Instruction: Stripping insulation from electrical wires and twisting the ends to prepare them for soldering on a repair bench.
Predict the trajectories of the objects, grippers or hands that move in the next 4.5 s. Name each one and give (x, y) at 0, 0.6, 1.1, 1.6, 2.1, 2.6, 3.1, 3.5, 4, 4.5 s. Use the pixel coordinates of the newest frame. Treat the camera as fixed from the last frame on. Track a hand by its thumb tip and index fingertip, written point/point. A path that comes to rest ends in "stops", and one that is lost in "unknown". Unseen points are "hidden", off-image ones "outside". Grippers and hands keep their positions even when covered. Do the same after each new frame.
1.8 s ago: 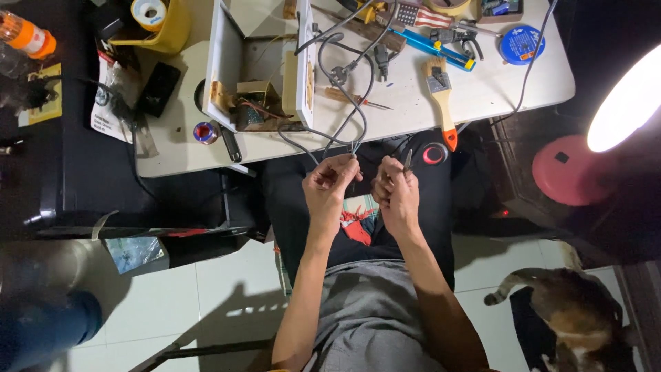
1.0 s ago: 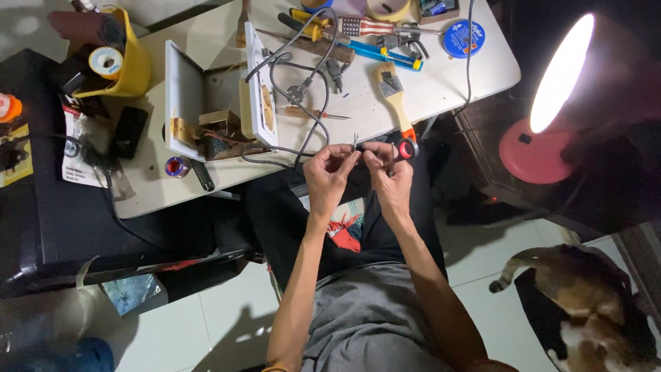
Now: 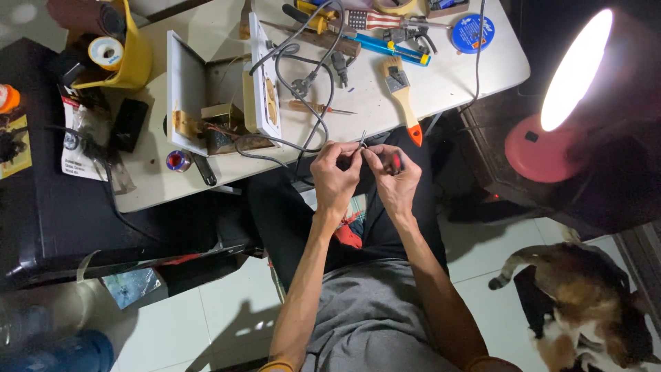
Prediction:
red and black scissors: (395, 162) (398, 147) (397, 145) (397, 148) (395, 146) (412, 138) (392, 149) (396, 148) (394, 150) (385, 145)
grey electrical cord: (360, 146) (358, 145) (351, 150) (350, 150) (352, 151) (356, 159) (348, 157) (347, 154) stops
left hand: (359, 150)/(357, 142) (361, 155)/(357, 151) (357, 159)/(357, 157) (353, 157)/(357, 159) (354, 158)/(355, 156) (359, 167)/(357, 163) (353, 166)/(353, 162) (349, 162)/(350, 157) (349, 161)/(347, 154) (347, 165)/(345, 151)
right hand: (365, 152)/(370, 149) (366, 145)/(361, 143) (358, 147)/(356, 148) (359, 146)/(355, 146) (364, 147)/(360, 145) (375, 132)/(374, 136) (350, 154)/(350, 153) (353, 156)/(353, 152) (353, 153)/(351, 152) (363, 156)/(358, 153)

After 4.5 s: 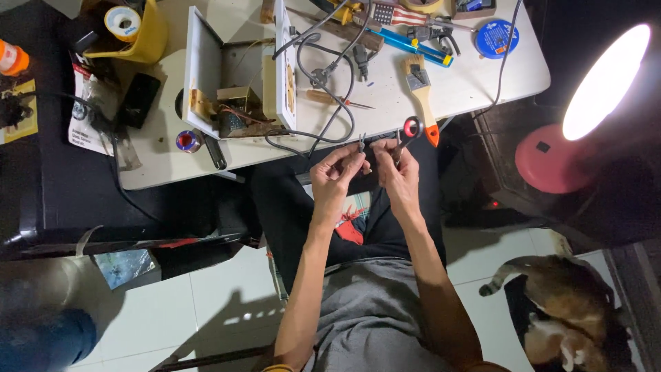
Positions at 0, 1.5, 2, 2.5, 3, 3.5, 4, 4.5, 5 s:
red and black scissors: (403, 142) (353, 161) (352, 161) (350, 161) (348, 163) (348, 163) (350, 164) (343, 160) (344, 160)
left hand: (364, 157)/(363, 144) (360, 160)/(357, 148) (354, 160)/(353, 153) (356, 158)/(356, 150) (353, 162)/(352, 157) (354, 162)/(353, 158) (355, 161)/(356, 159) (346, 160)/(348, 158) (348, 159)/(350, 156)
right hand: (379, 151)/(374, 147) (366, 166)/(362, 158) (364, 165)/(359, 161) (362, 166)/(363, 161) (359, 167)/(358, 165) (361, 166)/(360, 165) (362, 166)/(359, 164) (355, 164)/(353, 160) (357, 164)/(355, 161)

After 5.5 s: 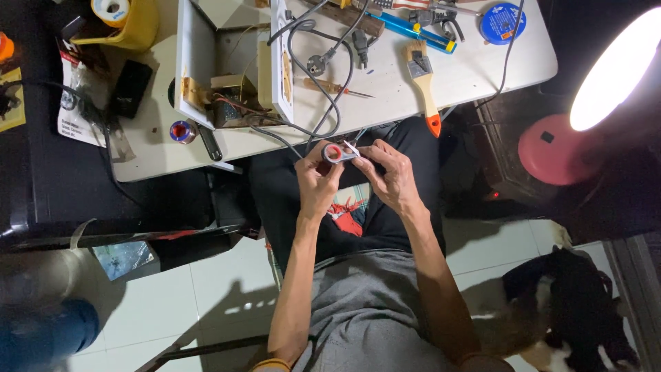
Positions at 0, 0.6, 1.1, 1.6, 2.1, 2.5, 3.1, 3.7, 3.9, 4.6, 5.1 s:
red and black scissors: (344, 154) (340, 147) (388, 126) (384, 125) (354, 150) (341, 157) (340, 152) (350, 150) (341, 157) (337, 153) (345, 148)
left hand: (346, 155)/(348, 153) (343, 155)/(347, 151) (348, 155)/(347, 147) (346, 155)/(347, 151) (340, 147)/(343, 143) (339, 150)/(341, 144) (338, 155)/(341, 153) (339, 150)/(339, 143) (345, 150)/(342, 139) (334, 157)/(338, 155) (338, 151)/(340, 147)
right hand: (356, 158)/(356, 156) (352, 150)/(349, 157) (354, 139)/(357, 142) (357, 142)/(361, 150) (369, 154)/(358, 154) (355, 158)/(352, 161) (352, 154)/(348, 158) (358, 154)/(352, 170) (352, 159)/(350, 161) (347, 155)/(346, 160) (350, 148)/(345, 164)

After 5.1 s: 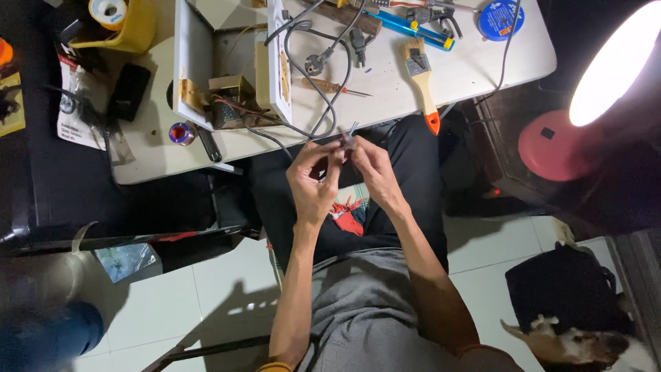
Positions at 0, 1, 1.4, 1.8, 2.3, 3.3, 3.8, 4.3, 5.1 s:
red and black scissors: (347, 148) (376, 117) (372, 117) (376, 121) (384, 122) (364, 140) (344, 154) (344, 156) (376, 122)
right hand: (352, 147)/(347, 164) (351, 138)/(363, 149) (349, 140)/(363, 150) (350, 134)/(352, 146) (351, 136)/(355, 143) (369, 150)/(359, 145) (359, 157)/(356, 153) (357, 154)/(355, 156) (368, 133)/(366, 152)

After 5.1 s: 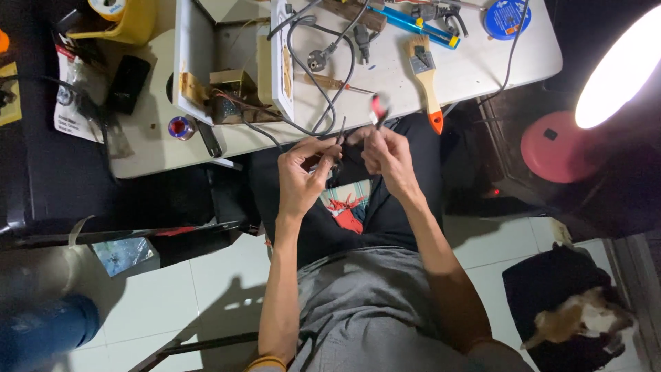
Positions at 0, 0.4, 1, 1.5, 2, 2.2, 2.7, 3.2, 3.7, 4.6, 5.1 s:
red and black scissors: (378, 119) (377, 111) (376, 106) (376, 111) (387, 113) (379, 110) (392, 109) (394, 117) (351, 150) (346, 143) (340, 131)
grey electrical cord: (340, 137) (343, 139) (346, 139) (344, 140) (348, 138) (348, 140) (354, 134) (354, 136) (351, 131) (353, 128) (347, 128)
left hand: (335, 152)/(342, 145) (347, 154)/(347, 149) (346, 148)/(347, 147) (342, 148)/(346, 146) (349, 151)/(353, 152) (355, 148)/(358, 146) (354, 143)/(355, 142) (356, 145)/(359, 146) (352, 147)/(352, 139) (347, 146)/(349, 138) (342, 145)/(348, 137)
right hand: (370, 131)/(368, 149) (349, 133)/(352, 140) (352, 132)/(362, 142) (351, 134)/(362, 144) (360, 125)/(370, 146) (347, 129)/(354, 136) (357, 125)/(369, 141) (361, 127)/(362, 136) (368, 153)/(362, 151) (359, 144)/(358, 149) (353, 138)/(354, 152)

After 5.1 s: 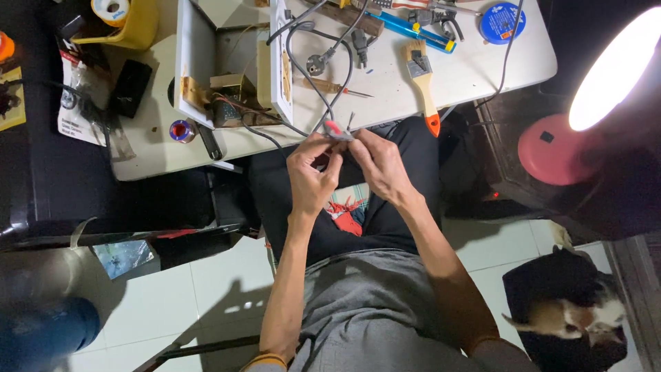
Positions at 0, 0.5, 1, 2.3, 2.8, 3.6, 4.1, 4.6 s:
red and black scissors: (340, 133) (380, 101) (379, 103) (339, 149) (338, 148) (339, 148) (337, 146) (330, 139)
right hand: (352, 140)/(353, 154) (355, 124)/(358, 130) (355, 128)/(369, 140) (354, 151)/(352, 151) (352, 150)/(351, 150) (352, 149)/(353, 149) (345, 145)/(346, 149) (345, 143)/(349, 151)

